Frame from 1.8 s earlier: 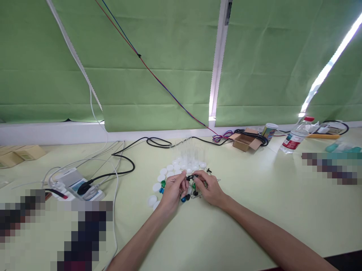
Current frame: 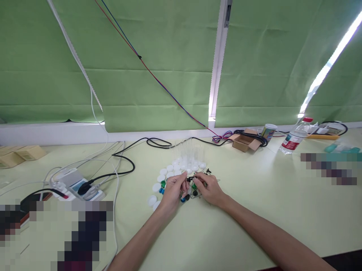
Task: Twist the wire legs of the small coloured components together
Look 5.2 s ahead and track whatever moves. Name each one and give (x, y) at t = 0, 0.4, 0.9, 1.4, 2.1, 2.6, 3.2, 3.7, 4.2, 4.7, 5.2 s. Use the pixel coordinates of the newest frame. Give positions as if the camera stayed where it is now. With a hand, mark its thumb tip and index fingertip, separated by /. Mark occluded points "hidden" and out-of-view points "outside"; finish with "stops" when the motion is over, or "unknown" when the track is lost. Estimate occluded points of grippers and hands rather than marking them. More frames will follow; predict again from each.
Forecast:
right hand: (194, 179)/(193, 182) (193, 182)/(191, 179) (194, 181)/(191, 175) (196, 178)/(199, 187) (195, 180)/(192, 174) (195, 180)/(192, 178) (196, 178)/(200, 188) (195, 180)/(191, 175) (194, 181)/(190, 177) (195, 179)/(198, 187) (197, 177)/(198, 189)

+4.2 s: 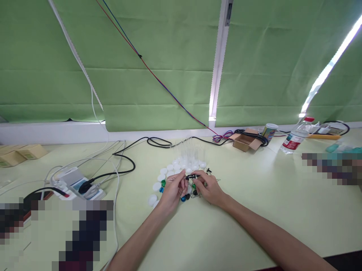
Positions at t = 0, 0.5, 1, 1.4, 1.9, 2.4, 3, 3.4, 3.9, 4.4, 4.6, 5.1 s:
left hand: (187, 170)/(182, 189) (188, 171)/(184, 190) (189, 172)/(184, 191) (186, 170)/(182, 189) (187, 171)/(183, 190) (189, 172)/(184, 192) (187, 170)/(183, 190) (188, 170)/(184, 190) (193, 174)/(194, 184) (193, 174)/(193, 186) (194, 175)/(193, 186) (190, 171)/(191, 182)
right hand: (194, 181)/(190, 176) (196, 179)/(198, 187) (197, 176)/(199, 188) (194, 181)/(191, 175) (195, 180)/(193, 182) (197, 177)/(201, 190) (194, 181)/(191, 177) (195, 180)/(192, 180) (196, 178)/(192, 177) (196, 178)/(194, 181) (196, 178)/(195, 183) (194, 180)/(191, 176)

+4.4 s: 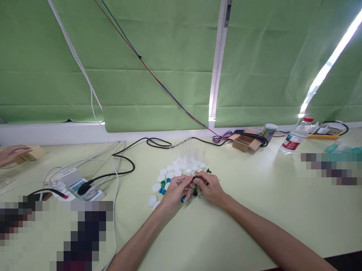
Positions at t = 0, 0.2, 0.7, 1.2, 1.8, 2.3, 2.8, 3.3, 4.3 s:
left hand: (193, 175)/(193, 186) (193, 176)/(193, 187) (190, 171)/(190, 183) (192, 174)/(192, 174) (191, 174)/(191, 177) (192, 185)/(198, 185) (195, 187)/(200, 187) (189, 178)/(192, 171) (187, 168)/(186, 160)

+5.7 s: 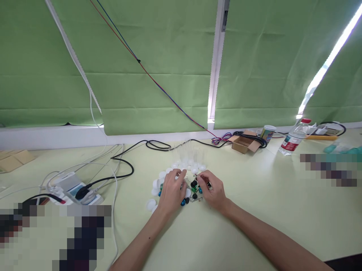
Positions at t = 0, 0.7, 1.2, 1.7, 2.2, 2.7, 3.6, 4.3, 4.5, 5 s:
black components with wire legs: (194, 183) (194, 180) (194, 179) (191, 179) (188, 179) (187, 180) hidden hidden hidden (180, 180)
left hand: (182, 180)/(189, 172) (185, 184)/(193, 177) (186, 185)/(193, 177) (186, 184)/(192, 175) (186, 182)/(191, 174) (186, 182)/(191, 174) (188, 184)/(193, 175) stops
right hand: (200, 179)/(198, 179) (202, 176)/(200, 176) (203, 174)/(202, 175) (202, 171)/(203, 173) (200, 172)/(201, 174) (197, 175)/(199, 178) (197, 176)/(197, 181) (197, 177)/(197, 182) (197, 177)/(197, 182) (199, 174)/(199, 180)

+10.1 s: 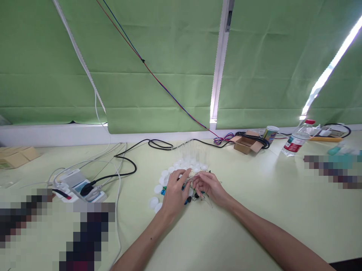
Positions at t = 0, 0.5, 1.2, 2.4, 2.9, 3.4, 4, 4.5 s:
left hand: (187, 180)/(193, 170) (188, 180)/(193, 171) (189, 182)/(195, 173) (192, 184)/(199, 176) (192, 183)/(199, 174) (188, 178)/(190, 169) (190, 178)/(187, 170) (189, 175)/(186, 172)
right hand: (200, 173)/(194, 181) (198, 175)/(195, 182) (197, 178)/(197, 184) (196, 180)/(201, 187) (196, 179)/(201, 187) (197, 177)/(198, 181) (200, 185)/(191, 186) (199, 183)/(192, 184)

